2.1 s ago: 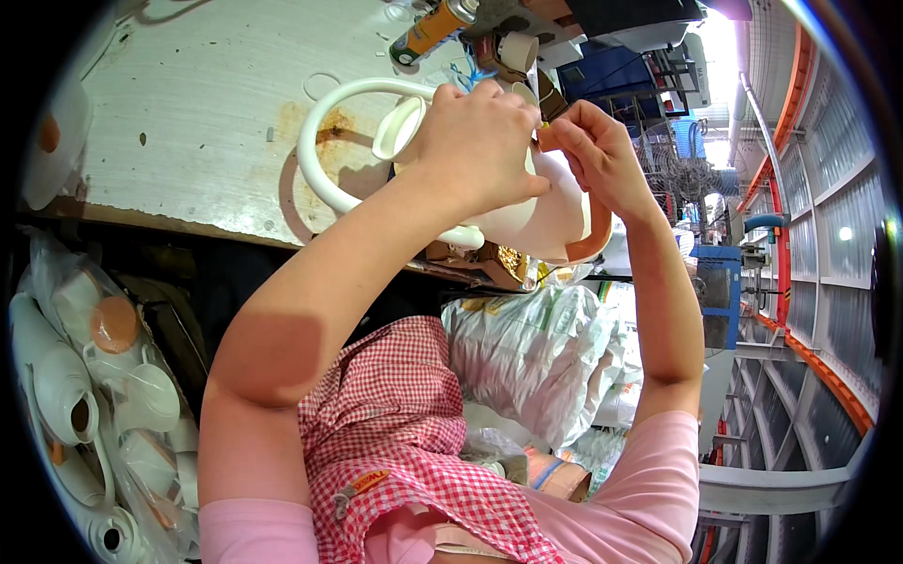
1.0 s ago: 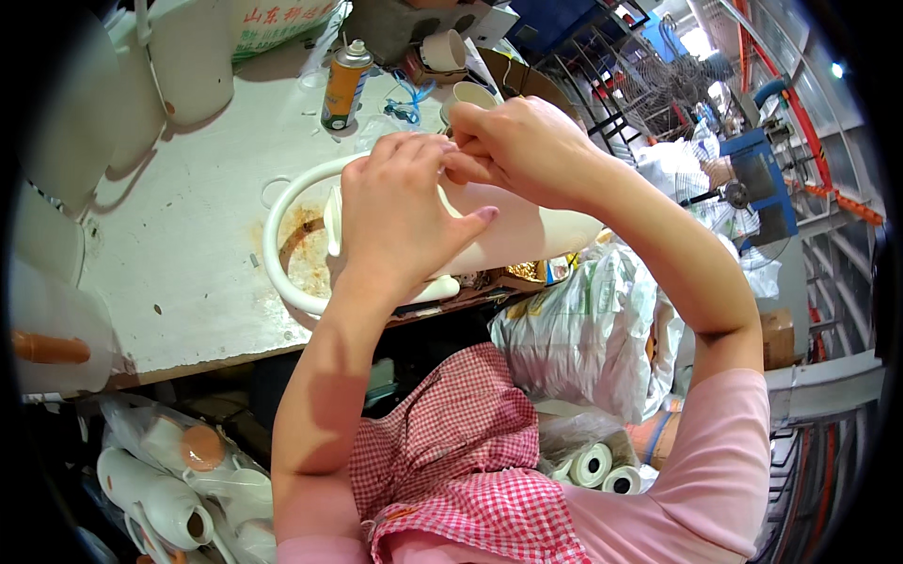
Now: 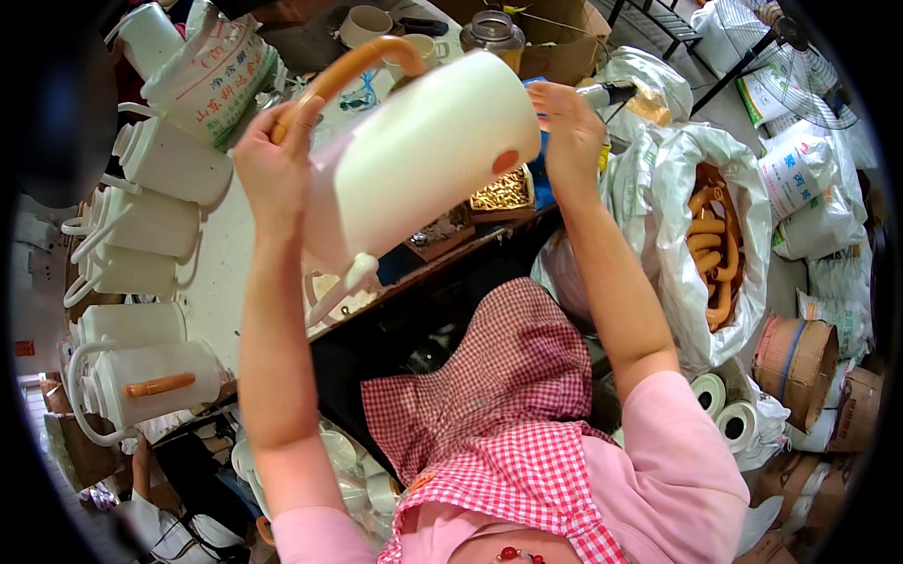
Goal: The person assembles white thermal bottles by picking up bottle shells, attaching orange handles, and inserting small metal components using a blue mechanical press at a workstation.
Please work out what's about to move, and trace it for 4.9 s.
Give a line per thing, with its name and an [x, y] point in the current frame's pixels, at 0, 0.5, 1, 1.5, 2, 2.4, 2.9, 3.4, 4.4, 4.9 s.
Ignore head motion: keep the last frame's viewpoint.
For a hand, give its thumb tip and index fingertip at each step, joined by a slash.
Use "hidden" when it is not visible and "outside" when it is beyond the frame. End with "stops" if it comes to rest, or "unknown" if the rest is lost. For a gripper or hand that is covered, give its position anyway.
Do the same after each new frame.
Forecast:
white thermal bottle shell: [416, 162] [281, 353] [318, 365] [321, 362] [321, 362] [322, 363] [323, 359] [321, 358] [294, 226] [308, 224]
orange handle: [346, 68] [178, 329] [246, 355] [253, 358] [253, 363] [248, 362] [252, 358] [254, 356] [233, 195] [254, 182]
small brass screw: hidden hidden [505, 167] [307, 183] [316, 183] [308, 179] stops
small silver washer: hidden hidden hidden hidden hidden hidden [416, 209] [318, 170] hidden hidden
left hand: [314, 101]/[306, 109] [167, 378]/[171, 377] [234, 395]/[231, 393] [242, 397]/[239, 397] [241, 403]/[240, 400] [239, 406]/[238, 405] [238, 404]/[236, 404] [244, 401]/[242, 400] [219, 230]/[198, 233] [234, 219]/[230, 224]
right hand: [551, 88]/[534, 92] [501, 174]/[496, 176] [509, 168]/[514, 164] [338, 147]/[334, 148] [333, 164]/[333, 160] [424, 210]/[417, 203] [431, 216]/[423, 212] [333, 167]/[328, 168] [358, 168]/[350, 155] [354, 170]/[355, 171]

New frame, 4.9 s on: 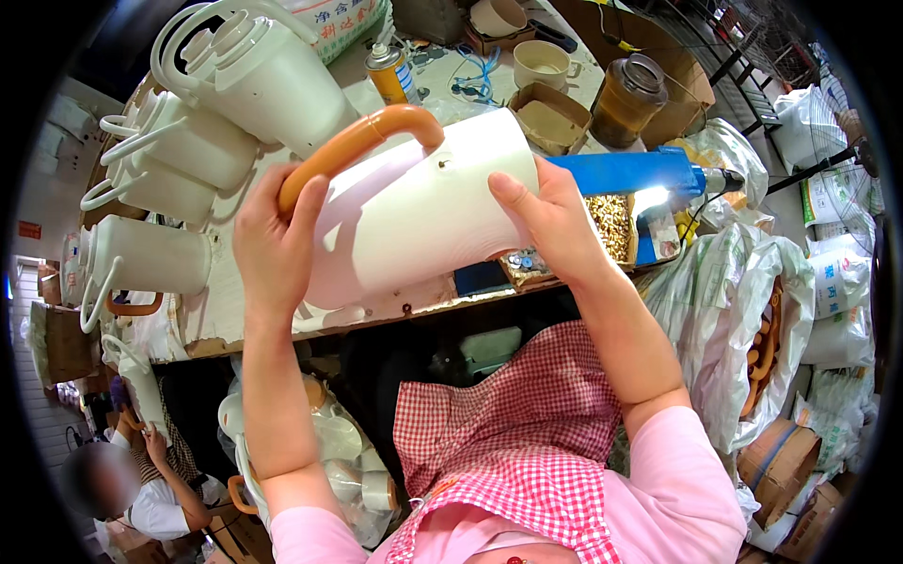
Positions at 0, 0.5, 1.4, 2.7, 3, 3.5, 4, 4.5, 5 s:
white thermal bottle shell: [416, 211] [455, 235] [455, 234] [428, 363] [582, 429] [491, 425] [483, 457] [432, 436] [498, 416]
orange handle: [360, 138] [421, 124] [448, 152] [333, 469] [548, 450] [457, 423] [459, 464] [441, 466] [483, 461]
white round bottle base: hidden hidden hidden [663, 457] [660, 460] [652, 467] [612, 326] [575, 310] [629, 221]
left hand: [324, 175]/[311, 178] [419, 118]/[395, 132] [432, 156]/[384, 160] [296, 370]/[295, 332] [503, 440]/[510, 414] [468, 418]/[453, 385] [458, 467]/[448, 436] [465, 477]/[454, 446] [509, 456]/[483, 424]
right hand: [494, 171]/[481, 168] [479, 159]/[460, 147] [474, 162]/[463, 154] [669, 464]/[672, 464] [637, 458]/[656, 454] [648, 480]/[649, 464] [613, 399]/[642, 333] [602, 364]/[591, 338] [675, 258]/[662, 234]

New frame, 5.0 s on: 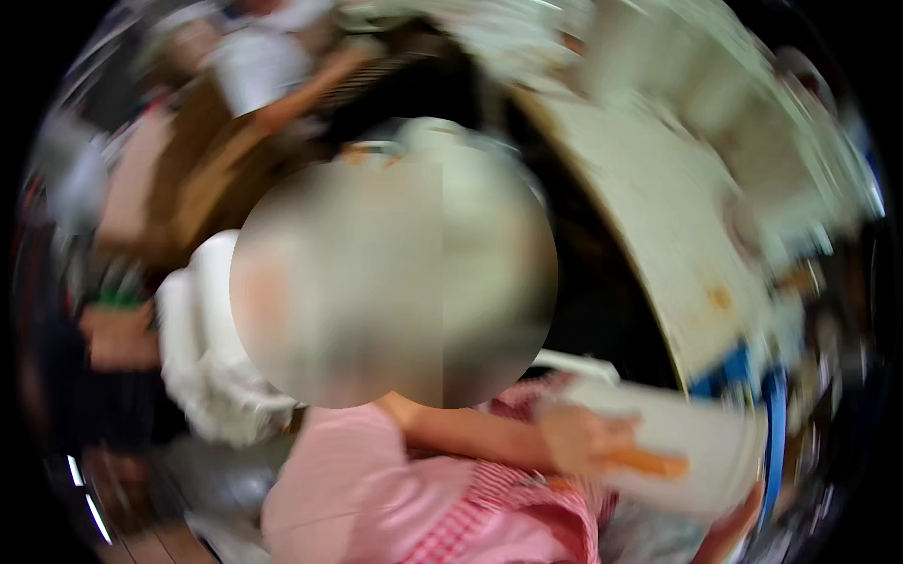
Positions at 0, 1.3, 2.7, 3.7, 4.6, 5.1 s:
white thermal bottle shell: [663, 448] [577, 34] [564, 53] stops
orange handle: [642, 461] [611, 64] [607, 77] stops
white round bottle base: [751, 458] [570, 118] [557, 119] stops
white thermal bottle shell: [790, 204] [790, 204] [593, 417] [600, 405] [592, 406] [600, 411]
small brass screw: hidden hidden hidden hidden [782, 404] [784, 361]
left hand: [601, 470]/[624, 436] [591, 108]/[609, 97] [598, 326]/[610, 296] [582, 355]/[577, 326] [573, 339]/[583, 310] [587, 340]/[603, 312]
right hand: [739, 495]/[748, 481] [667, 458]/[652, 447] [668, 457]/[662, 459] [715, 448]/[719, 447] [780, 404]/[776, 401] [791, 349]/[785, 346]

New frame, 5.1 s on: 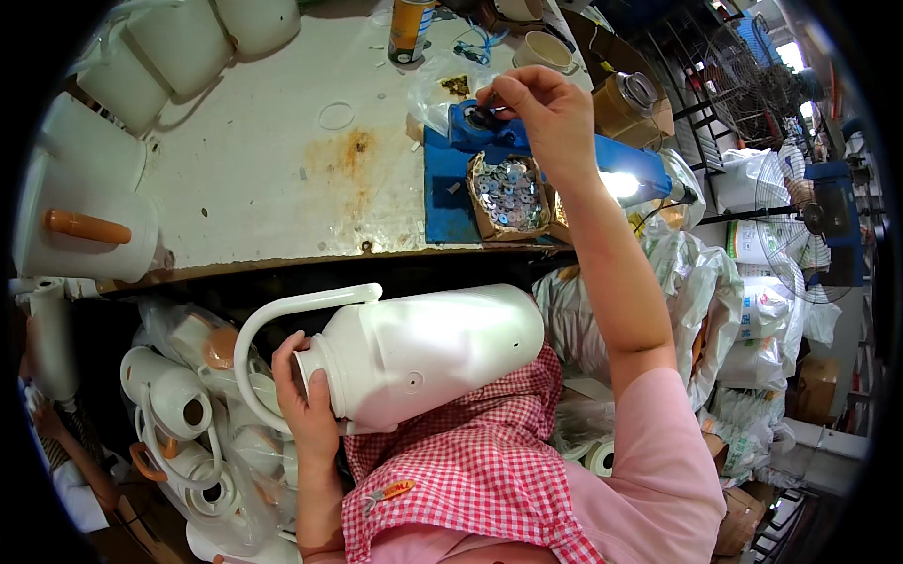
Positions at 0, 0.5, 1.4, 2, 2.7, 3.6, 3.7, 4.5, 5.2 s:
white thermal bottle shell: [426, 352] [424, 351] [420, 351] [422, 346] [324, 314] [503, 151] [502, 151] [516, 163] [494, 149]
small silver washer: hidden hidden [506, 185] [498, 76] hidden hidden hidden hidden hidden
left hand: [319, 372]/[300, 334] [312, 364]/[294, 327] [307, 368]/[291, 332] [316, 368]/[297, 331] [167, 385]/[177, 351] [364, 91]/[371, 99] [364, 90]/[371, 98] [379, 92]/[390, 106] [403, 81]/[392, 46]
right hand: [496, 79]/[487, 85] [484, 75]/[489, 79] [513, 195]/[512, 187] [515, 90]/[516, 84] [513, 222]/[492, 215] [633, 160]/[632, 147] [633, 162]/[632, 148] [645, 164]/[642, 153] [617, 157]/[618, 152]

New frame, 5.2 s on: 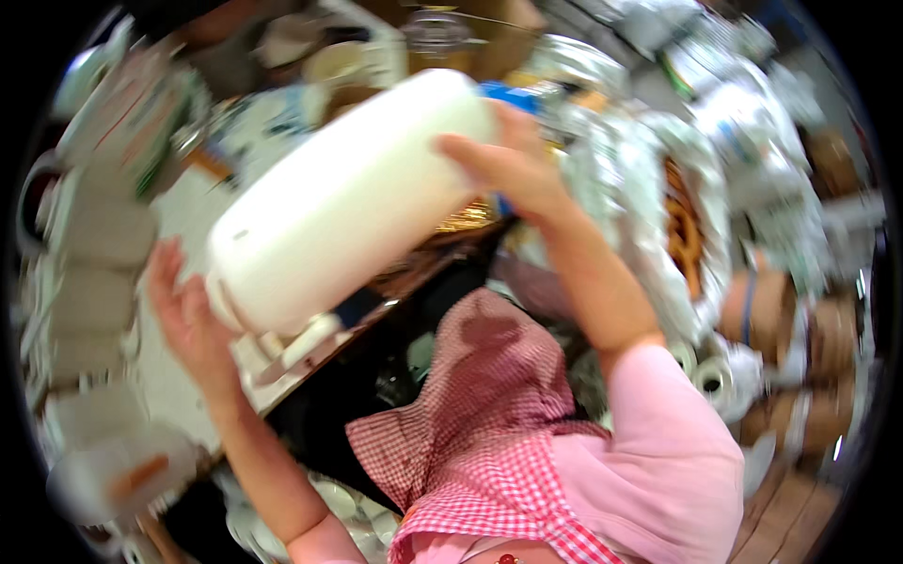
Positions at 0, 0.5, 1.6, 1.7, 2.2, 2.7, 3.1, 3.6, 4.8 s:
white thermal bottle shell: [353, 200] [348, 203] [363, 188] [371, 194] [334, 244] [342, 236] [341, 232] [330, 249] [350, 192]
orange handle: hidden [653, 214] [706, 194] [672, 215] [385, 206] [363, 208] [253, 201] [257, 208] [247, 86]
left hand: [204, 271]/[180, 242] [237, 245]/[219, 206] [279, 241]/[239, 196] [290, 233]/[243, 195] [290, 226]/[239, 201] [301, 221]/[252, 195] [307, 228]/[248, 200] [304, 234]/[241, 204] [192, 141]/[188, 157]
right hand: [439, 140]/[448, 123] [672, 197]/[674, 203] [664, 117]/[657, 100] [574, 94]/[558, 106] [251, 175]/[277, 174] [242, 193]/[263, 171] [254, 214]/[253, 187] [256, 222]/[253, 191] [519, 118]/[508, 112]

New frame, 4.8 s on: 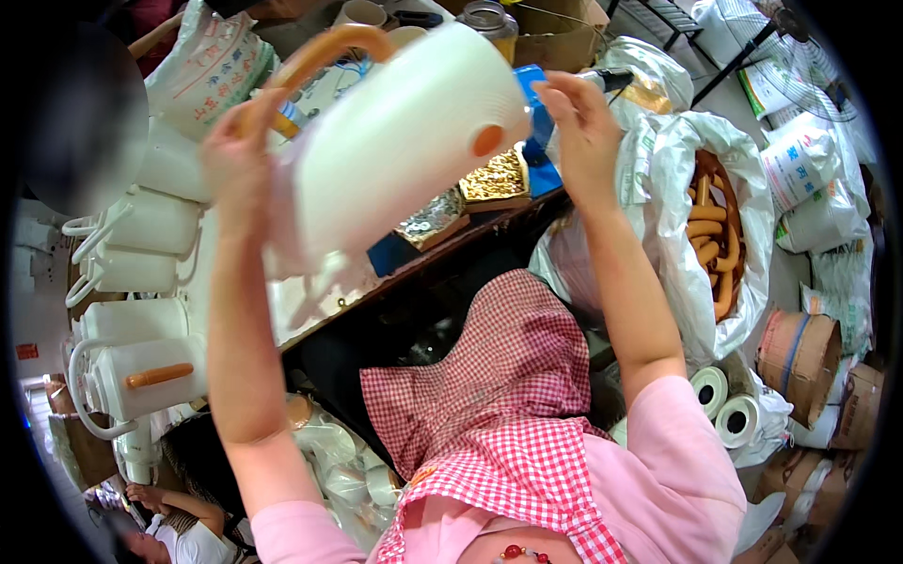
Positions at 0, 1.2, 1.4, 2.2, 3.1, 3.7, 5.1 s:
white thermal bottle shell: [395, 148] [322, 352] [317, 347] [332, 347] [329, 350] [323, 349] [294, 218]
orange handle: [313, 56] [270, 359] [267, 359] [272, 356] [270, 357] [268, 359] [242, 176]
small silver washer: hidden hidden hidden hidden [394, 190] [306, 166] hidden
left hand: [265, 94]/[263, 107] [254, 393]/[246, 391] [255, 395]/[246, 392] [256, 398]/[248, 395] [252, 400]/[247, 398] [253, 399]/[247, 396] [225, 203]/[215, 210]
right hand: [550, 95]/[543, 91] [318, 149]/[316, 150] [318, 150]/[319, 150] [318, 154]/[311, 147] [402, 194]/[395, 187] [325, 165]/[316, 166] [346, 176]/[345, 165]

